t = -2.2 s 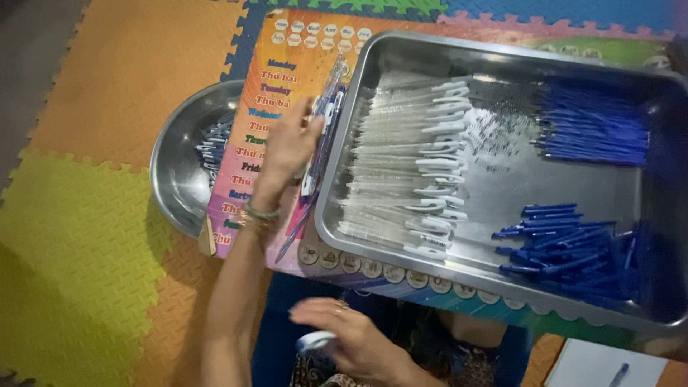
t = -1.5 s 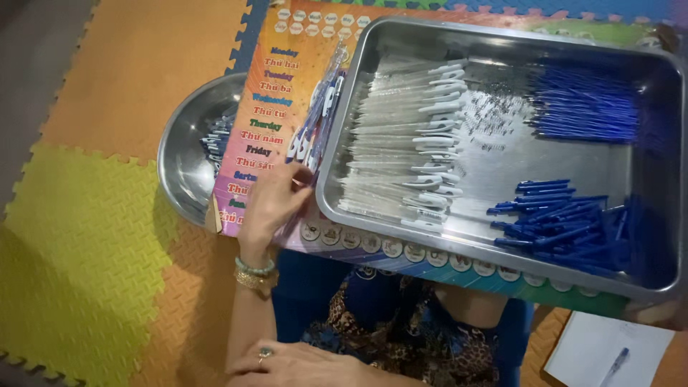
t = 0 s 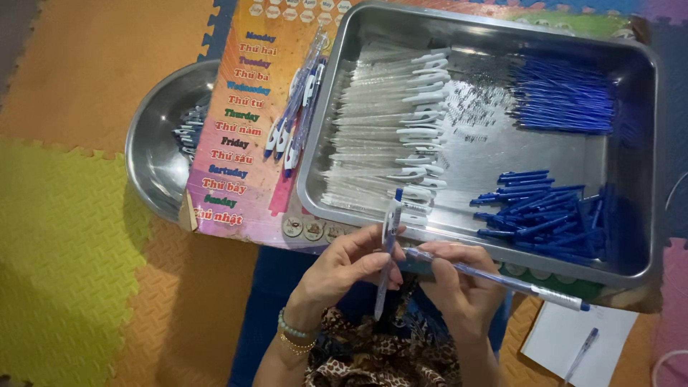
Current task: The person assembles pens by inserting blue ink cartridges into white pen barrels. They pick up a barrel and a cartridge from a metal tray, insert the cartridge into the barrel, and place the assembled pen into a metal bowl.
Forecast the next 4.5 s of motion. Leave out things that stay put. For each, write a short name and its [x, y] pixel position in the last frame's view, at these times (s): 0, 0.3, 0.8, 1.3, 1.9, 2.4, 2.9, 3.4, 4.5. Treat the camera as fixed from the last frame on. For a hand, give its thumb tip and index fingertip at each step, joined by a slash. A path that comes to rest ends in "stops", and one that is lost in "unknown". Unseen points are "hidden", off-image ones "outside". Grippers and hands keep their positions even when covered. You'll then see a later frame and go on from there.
blue pen with white clip: [497, 279] [498, 281] [498, 280] [459, 326] [518, 240] [676, 194] [618, 254] [500, 245] [629, 159]
clear pen with white clip: [388, 254] [394, 254] [399, 255] [400, 261] [434, 275] [425, 277] [438, 285] [449, 272] [492, 114]
blue plastic pen plunger: hidden hidden hidden hidden [468, 257] [559, 224] hidden hidden hidden
left hand: [389, 258]/[404, 239] [395, 262]/[408, 232] [401, 266]/[413, 231] [403, 272]/[416, 242] [412, 290]/[436, 266] [412, 287]/[435, 267] [424, 295]/[432, 277] [430, 277]/[421, 286] [481, 141]/[491, 120]
right hand: [437, 259]/[438, 253] [438, 260]/[439, 255] [435, 259]/[439, 255] [415, 293]/[420, 286] [470, 245]/[467, 270] [602, 210]/[592, 219] [560, 258]/[547, 269] [465, 266]/[437, 271] [578, 181]/[564, 183]

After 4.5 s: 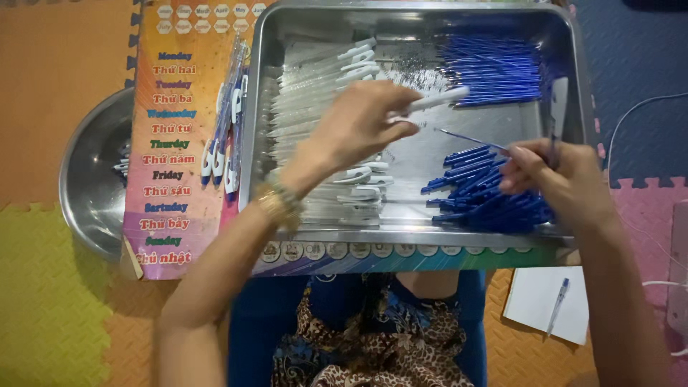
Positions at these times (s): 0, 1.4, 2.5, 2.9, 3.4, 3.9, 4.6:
blue pen with white clip: [557, 124] [523, 110] [469, 164] [495, 179] [446, 210] [430, 244] [489, 274]
clear pen with white clip: [414, 105] [321, 139] hidden hidden hidden hidden hidden
clear pen with white clip: [225, 134] [225, 134] [223, 124] [199, 122] [349, 226] [363, 270] [379, 244]
thin blue ink cartridge: [475, 141] [480, 112] stops
left hand: [417, 130]/[423, 107] [324, 152]/[326, 135] [219, 140]/[215, 138] [207, 133]/[203, 133] [358, 236]/[358, 221] [379, 273]/[406, 264] [377, 242]/[404, 236]
right hand: [515, 153]/[504, 156] [511, 130]/[522, 136] [458, 183]/[446, 176] [472, 192]/[461, 183] [404, 233]/[385, 219] [411, 254]/[397, 237] [414, 255]/[425, 251]

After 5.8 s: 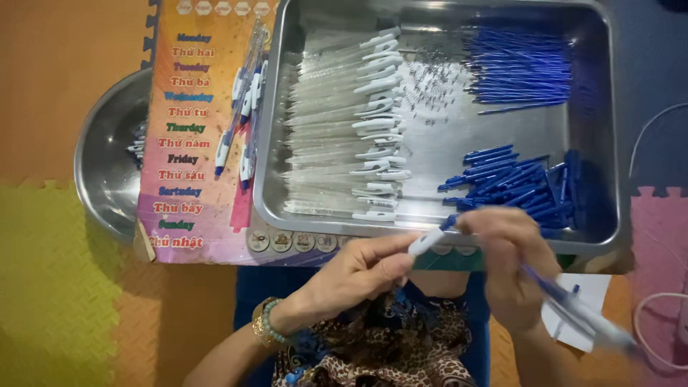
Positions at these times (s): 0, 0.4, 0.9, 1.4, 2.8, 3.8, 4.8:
blue pen with white clip: [559, 296] [551, 247] [655, 172] [603, 178] [557, 135] [602, 63] [583, 107]
clear pen with white clip: [414, 250] [434, 254] [431, 262] [424, 225] [429, 156] [457, 84] [360, 39]
blue plastic pen plunger: [449, 223] [471, 232] [535, 206] hidden hidden hidden hidden
thin blue ink cartridge: hidden hidden hidden hidden [482, 165] [543, 104] [506, 135]
left hand: [406, 261]/[428, 232] [428, 261]/[454, 237] [425, 268]/[451, 250] [427, 241]/[436, 217] [420, 166]/[411, 155] [436, 86]/[438, 93] [363, 43]/[366, 20]
right hand: [496, 234]/[475, 232] [483, 224]/[465, 226] [569, 173]/[559, 188] [552, 205]/[528, 194] [506, 168]/[495, 170] [552, 103]/[541, 108] [551, 129]/[551, 115]

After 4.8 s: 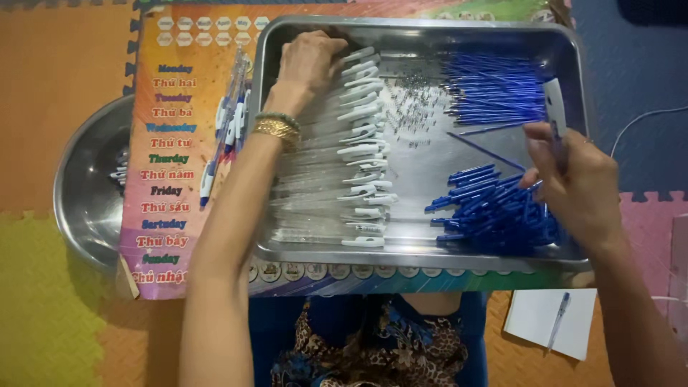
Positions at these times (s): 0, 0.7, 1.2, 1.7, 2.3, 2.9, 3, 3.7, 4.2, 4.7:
blue pen with white clip: [557, 124] [475, 121] [515, 182] [547, 262] [445, 304] [526, 251] [501, 249] [512, 314] [499, 309] [476, 347]
clear pen with white clip: [342, 61] [336, 58] [324, 69] stops
clear pen with white clip: [215, 159] [215, 159] [215, 159] [216, 160] [269, 242] [401, 309] [401, 305] [385, 288] [391, 294] [393, 283]
left hand: [345, 64]/[347, 43] [339, 60]/[331, 64] [207, 130]/[205, 111] [235, 168]/[218, 171] [306, 261]/[295, 251] [346, 283]/[369, 266] [370, 312]/[396, 272] [386, 271]/[412, 268] [393, 285]/[414, 272] [389, 288]/[402, 260]
right hand: [529, 146]/[528, 132] [488, 133]/[492, 137] [530, 196]/[521, 173] [504, 253]/[499, 244] [399, 291]/[385, 274] [465, 252]/[450, 249] [451, 256]/[440, 249] [430, 288]/[435, 286] [428, 290]/[433, 286] [411, 301]/[422, 297]

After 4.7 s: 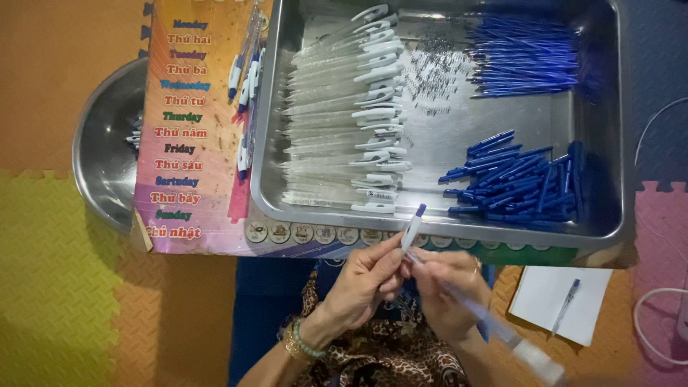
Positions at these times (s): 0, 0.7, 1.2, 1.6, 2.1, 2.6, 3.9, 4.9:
blue pen with white clip: [484, 317] [498, 259] [587, 214] [613, 203] [576, 218] [608, 152] [626, 47] [485, 68]
clear pen with white clip: [402, 253] [412, 266] [411, 279] [423, 282] [425, 278] [414, 265] [407, 205] [357, 71]
blue plastic pen plunger: hidden hidden [472, 239] [503, 229] [479, 248] [576, 164] hidden hidden
thin blue ink cartridge: hidden hidden hidden [463, 258] [448, 266] [446, 248] [570, 129] hidden
left hand: [397, 257]/[412, 232] [408, 270]/[432, 262] [406, 283]/[435, 259] [422, 286]/[446, 264] [441, 277]/[459, 265] [431, 265]/[452, 260] [432, 198]/[433, 206] [356, 84]/[361, 68]
right hand: [420, 271]/[431, 266] [441, 241]/[421, 233] [514, 207]/[503, 215] [536, 201]/[525, 207] [511, 223]/[504, 229] [586, 174]/[592, 186] [593, 79]/[580, 98] [458, 103]/[458, 94]

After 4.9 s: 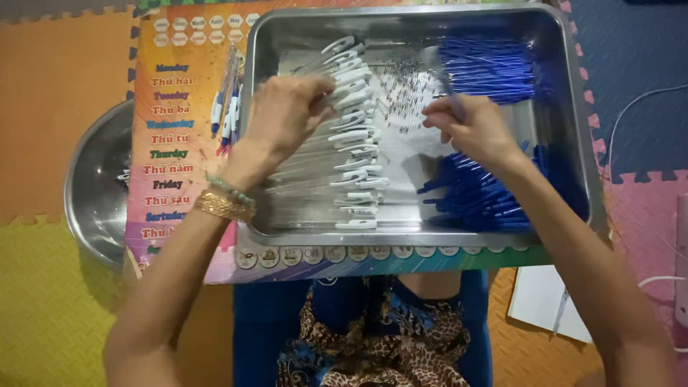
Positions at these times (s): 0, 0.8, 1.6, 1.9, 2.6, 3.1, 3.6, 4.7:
blue pen with white clip: [446, 86] [520, 196] [434, 255] [383, 255] [467, 242] [491, 275] [477, 285] [472, 301]
clear pen with white clip: [222, 91] [220, 91] [173, 138] [286, 214] [373, 302] [369, 273] [375, 267] [375, 260]
left hand: [329, 110]/[332, 95] [222, 112]/[211, 98] [246, 198]/[239, 181] [337, 260]/[326, 239] [367, 296]/[399, 282] [372, 264]/[403, 255] [375, 262]/[403, 253] [375, 248]/[405, 244]
right hand: [425, 119]/[425, 111] [474, 200]/[456, 186] [402, 266]/[382, 255] [357, 264]/[349, 245] [431, 248]/[418, 250] [439, 265]/[430, 275] [408, 269]/[416, 264] [412, 268]/[420, 267]

